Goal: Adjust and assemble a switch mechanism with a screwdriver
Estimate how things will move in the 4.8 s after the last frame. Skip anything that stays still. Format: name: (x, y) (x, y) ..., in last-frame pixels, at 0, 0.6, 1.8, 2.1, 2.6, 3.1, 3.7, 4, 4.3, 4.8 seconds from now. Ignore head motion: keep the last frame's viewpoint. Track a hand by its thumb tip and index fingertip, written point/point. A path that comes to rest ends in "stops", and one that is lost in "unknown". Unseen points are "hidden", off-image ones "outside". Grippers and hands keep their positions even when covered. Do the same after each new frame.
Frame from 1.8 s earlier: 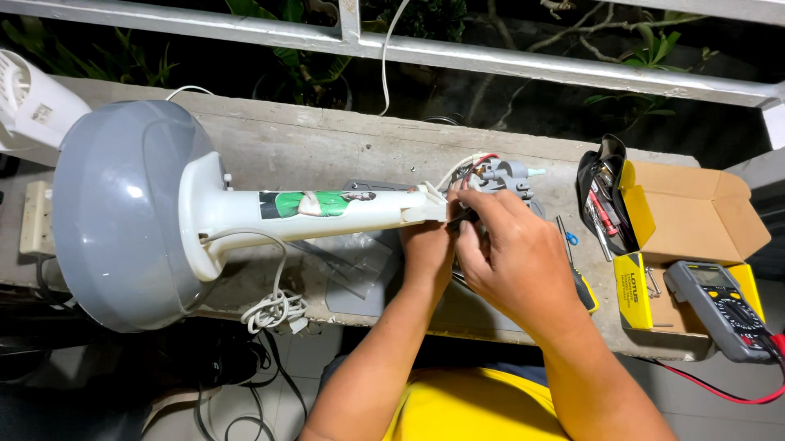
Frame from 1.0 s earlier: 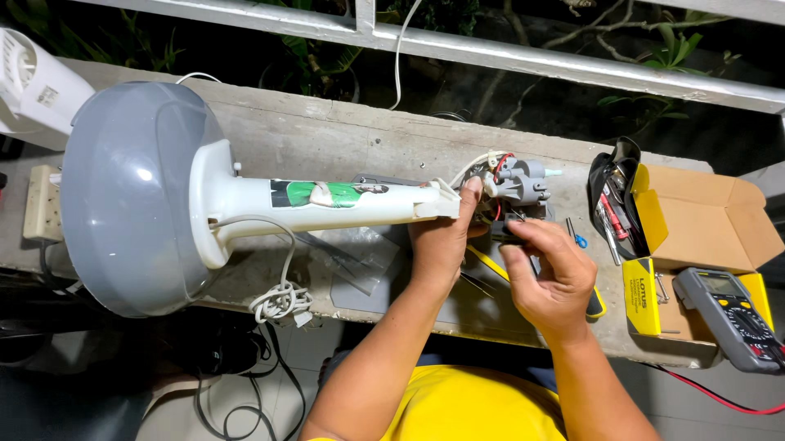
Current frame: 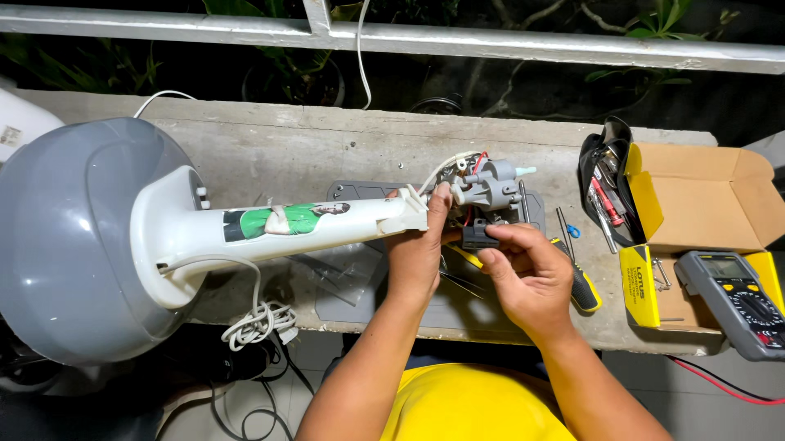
white and grey desk fan body: (233, 233) (234, 233) (234, 240) (234, 243) (237, 251) (239, 255) (241, 255) (243, 256) (248, 261) (249, 261)
small black box component: (478, 236) (484, 237) (475, 243) (476, 244) (460, 248) (464, 257) (470, 262) (483, 266) (486, 267) (495, 266)
left hand: (445, 188)/(421, 190) (446, 186)/(423, 191) (445, 195)/(420, 202) (443, 196)/(420, 200) (443, 204)/(421, 205) (453, 205)/(426, 204) (448, 206)/(424, 204) (454, 210)/(427, 206) stops
right hand: (485, 248)/(490, 229) (495, 245)/(494, 228) (480, 264)/(494, 245) (478, 265)/(491, 249) (492, 253)/(482, 248) (477, 249)/(475, 247) (487, 250)/(477, 248) (486, 253)/(482, 255) (486, 258)/(482, 257) (510, 253)/(489, 251)

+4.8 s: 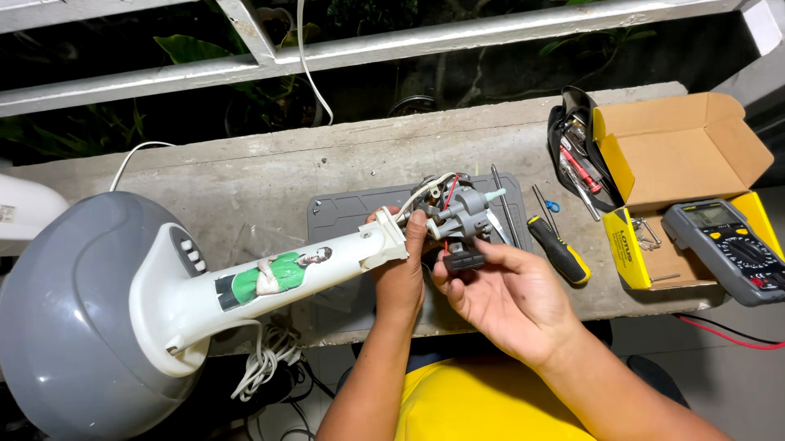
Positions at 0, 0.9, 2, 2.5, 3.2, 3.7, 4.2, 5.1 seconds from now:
white and grey desk fan body: (226, 295) (225, 299) (225, 297) (226, 298) (222, 296) (232, 311) (231, 309) (226, 302)
small black box component: (462, 260) (467, 257) (462, 259) (469, 253) (464, 248) (465, 239) stops
left hand: (420, 212)/(394, 211) (415, 216)/(397, 215) (416, 214)/(397, 213) (418, 217)/(397, 214) (419, 210)/(404, 198) (451, 236)/(378, 192) (450, 229)/(366, 201) (444, 229)/(366, 202)
right hand: (475, 244)/(455, 246) (474, 264)/(477, 254) (470, 268)/(472, 245) (476, 263)/(488, 253) (468, 250)/(473, 226) (469, 242)/(470, 217) (472, 240)/(473, 220) (469, 247)/(475, 222)

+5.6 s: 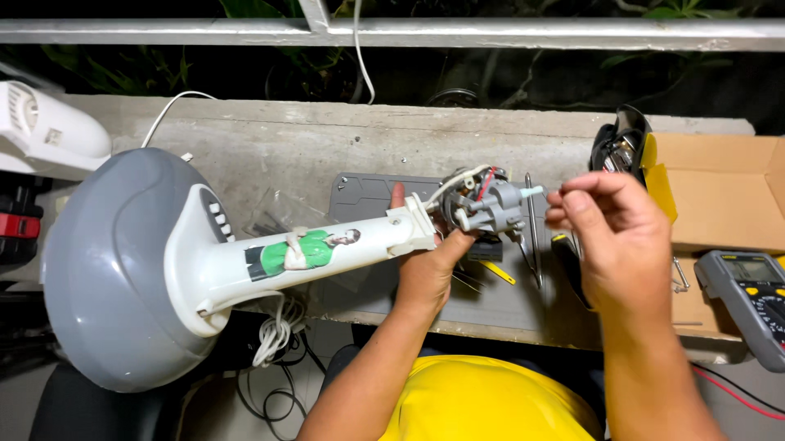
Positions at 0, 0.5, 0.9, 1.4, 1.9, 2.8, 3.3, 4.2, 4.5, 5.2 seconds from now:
white and grey desk fan body: (251, 266) (274, 287) (270, 286) (261, 267) (249, 245) (249, 215) (251, 209) (265, 204) (260, 209) (259, 207)
small black box component: (486, 249) (493, 271) (491, 269) (492, 249) (486, 225) (476, 240) (467, 245) (473, 241) stops
small silver screw: (404, 159) (404, 159) (402, 159) (430, 105) (541, 201) hidden hidden hidden hidden hidden
left hand: (474, 227)/(398, 188) (482, 249)/(418, 196) (478, 249)/(418, 196) (486, 228)/(412, 190) (474, 208)/(415, 178) (485, 226)/(460, 186) (479, 235)/(461, 194) (480, 230)/(465, 208) (474, 231)/(463, 203) (479, 227)/(464, 198)
right hand: (569, 193)/(571, 186) (424, 175)/(412, 174) (406, 163)/(391, 160) (434, 100)/(424, 88) (543, 208)/(545, 190) (496, 239)/(499, 227) (478, 250)/(481, 241) (482, 236)/(486, 230) (486, 229)/(496, 230) (488, 234)/(490, 231)

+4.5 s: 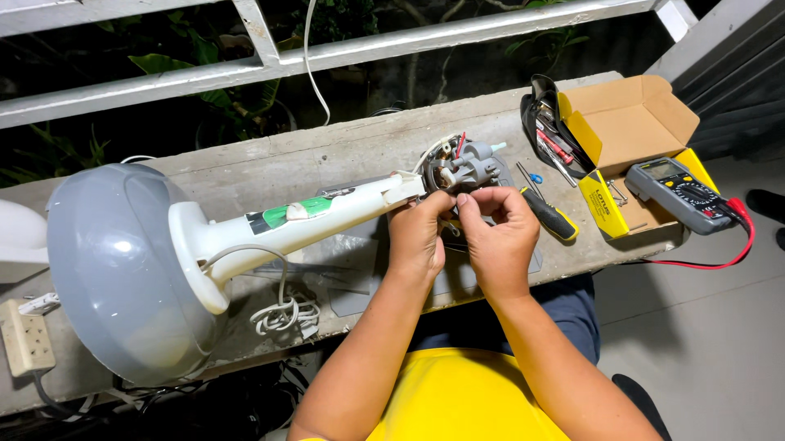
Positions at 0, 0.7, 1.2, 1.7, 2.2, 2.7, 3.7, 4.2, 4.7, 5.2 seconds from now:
white and grey desk fan body: (255, 238) (253, 236) (257, 240) (269, 252) (263, 251) (269, 258) (259, 249) (256, 248) stops
small black box component: (458, 207) (459, 203) (468, 205) (475, 198) hidden hidden (471, 209) (471, 211) (473, 203) (473, 203)
left hand: (456, 200)/(439, 181) (459, 196)/(437, 177) (469, 193)/(443, 172) (475, 194)/(449, 176) (471, 192)/(443, 170) (473, 189)/(444, 167) (467, 196)/(434, 172) (462, 199)/(433, 177) stops
right hand: (466, 194)/(474, 193) (471, 194)/(472, 191) (462, 217)/(478, 195) (468, 200)/(480, 195) (472, 193)/(474, 196) (480, 193)/(477, 196) (477, 197)/(481, 206) (480, 219)/(514, 201) (475, 207)/(478, 194) (482, 207)/(480, 195)

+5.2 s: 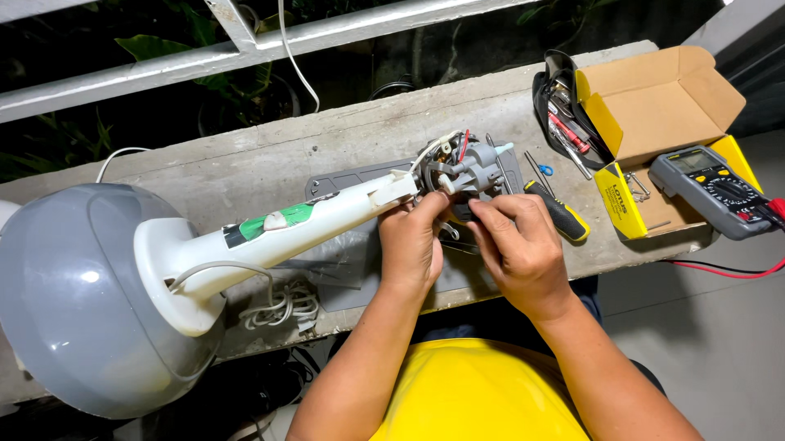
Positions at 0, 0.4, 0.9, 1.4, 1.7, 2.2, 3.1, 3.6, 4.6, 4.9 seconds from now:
white and grey desk fan body: (234, 249) (235, 246) (236, 244) (229, 238) (226, 237) (219, 226) (218, 202) (223, 195) (223, 195) (215, 204)
small black box component: (464, 211) (464, 213) (462, 212) (461, 187) (460, 171) (449, 153) (458, 165) (456, 166) stops
long thin metal tool: (502, 169) (502, 169) (502, 169) (502, 169) (502, 169) (502, 169) (502, 169) (502, 169) (494, 150) (486, 140)
left hand: (455, 194)/(427, 168) (456, 197)/(431, 172) (455, 196)/(430, 171) (449, 173)/(427, 155) (435, 162)/(424, 151) (435, 148)/(421, 136) (443, 148)/(421, 131) (441, 151)/(423, 141) (447, 145)/(416, 139) (444, 149)/(413, 144)
right hand: (474, 215)/(472, 202) (479, 217)/(475, 207) (479, 215)/(476, 207) (481, 180)/(471, 180) (482, 172)/(467, 158) (466, 159)/(455, 137) (489, 159)/(483, 130) (546, 150)/(541, 136) (500, 187)/(494, 178) (497, 172)/(492, 168)

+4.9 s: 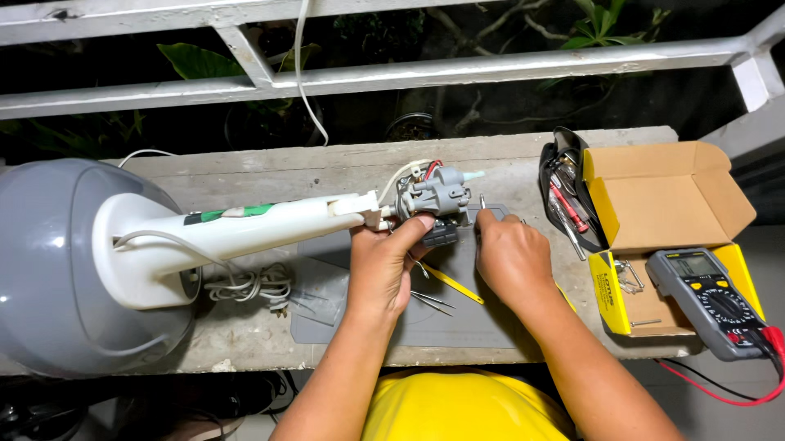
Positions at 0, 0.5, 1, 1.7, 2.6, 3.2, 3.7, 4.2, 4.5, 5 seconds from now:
small black box component: (439, 235) (440, 236) (439, 237) (440, 240) (442, 240) (439, 241) (438, 243) (438, 240) (439, 241) (442, 256)
long thin metal tool: (483, 206) (531, 243) (618, 238) (532, 240) (518, 239) (479, 232) (491, 229) (495, 221) (561, 239) (567, 298)
left hand: (433, 217)/(405, 203) (434, 219)/(409, 201) (429, 221)/(413, 203) (429, 221)/(413, 203) (428, 222)/(412, 200) (419, 221)/(408, 210) (418, 221)/(410, 211) (417, 220)/(409, 207) (417, 223)/(407, 210) (420, 240)/(410, 221)
right hand: (489, 238)/(486, 233) (528, 232)/(518, 195) (542, 229)/(541, 204) (482, 238)/(486, 224) (463, 238)/(482, 212) (446, 237)/(515, 193) (427, 229)/(459, 235) (424, 214)/(478, 244) (495, 209)/(491, 234) (515, 285)/(506, 278)

